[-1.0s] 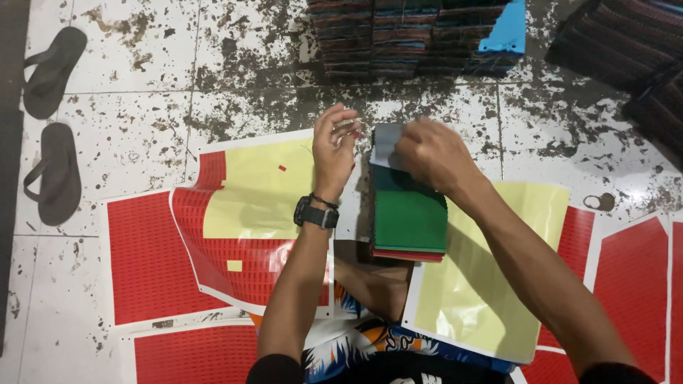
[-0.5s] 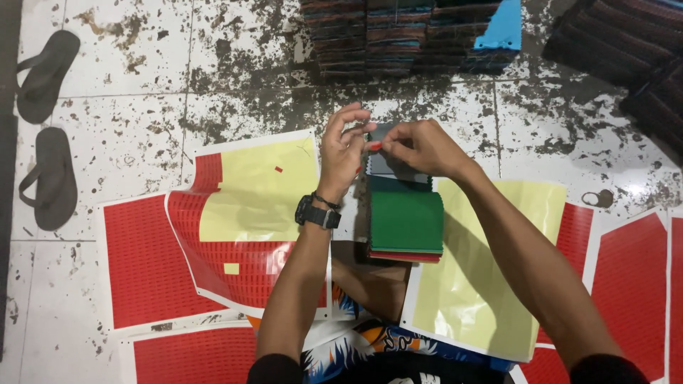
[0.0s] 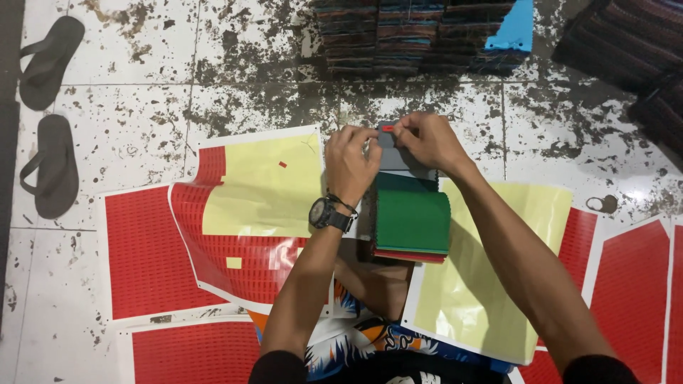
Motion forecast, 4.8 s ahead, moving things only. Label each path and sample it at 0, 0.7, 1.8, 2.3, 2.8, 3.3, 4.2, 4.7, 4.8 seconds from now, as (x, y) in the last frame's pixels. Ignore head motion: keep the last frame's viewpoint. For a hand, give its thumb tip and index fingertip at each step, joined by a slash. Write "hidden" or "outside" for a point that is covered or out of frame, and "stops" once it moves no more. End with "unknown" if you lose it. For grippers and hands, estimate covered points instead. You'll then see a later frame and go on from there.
left hand: (373, 141)/(376, 137) (371, 145)/(382, 132) (367, 136)/(372, 127) (375, 143)/(382, 133) (372, 143)/(381, 135) (373, 111)/(385, 99) (376, 142)/(376, 137) (380, 151)/(384, 138) (378, 148)/(383, 138)
right hand: (397, 133)/(397, 138) (403, 128)/(402, 124) (396, 141)/(393, 140) (393, 139)/(395, 134) (402, 129)/(401, 126) (391, 170)/(387, 160) (397, 137)/(396, 135) (409, 135)/(410, 118) (410, 134)/(409, 126)

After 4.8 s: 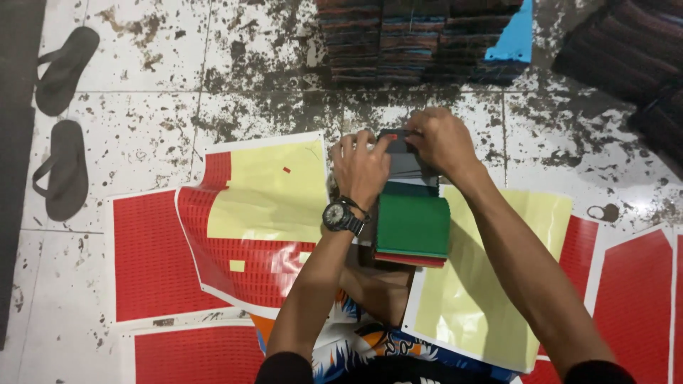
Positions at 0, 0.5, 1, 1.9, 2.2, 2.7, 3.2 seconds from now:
fabric swatch book: (412, 196) (407, 191) (409, 195) (366, 198) stops
left hand: (381, 152)/(386, 142) (379, 138)/(388, 141) (372, 140)/(388, 143) (306, 183)/(309, 173) (273, 250)/(274, 237) (286, 263)/(279, 243) (289, 262)/(281, 241)
right hand: (413, 139)/(412, 131) (415, 179)/(413, 169) (421, 180)/(412, 149) (407, 169)/(384, 148) (309, 237)/(295, 222) (294, 257)/(297, 241) (296, 256)/(294, 247)

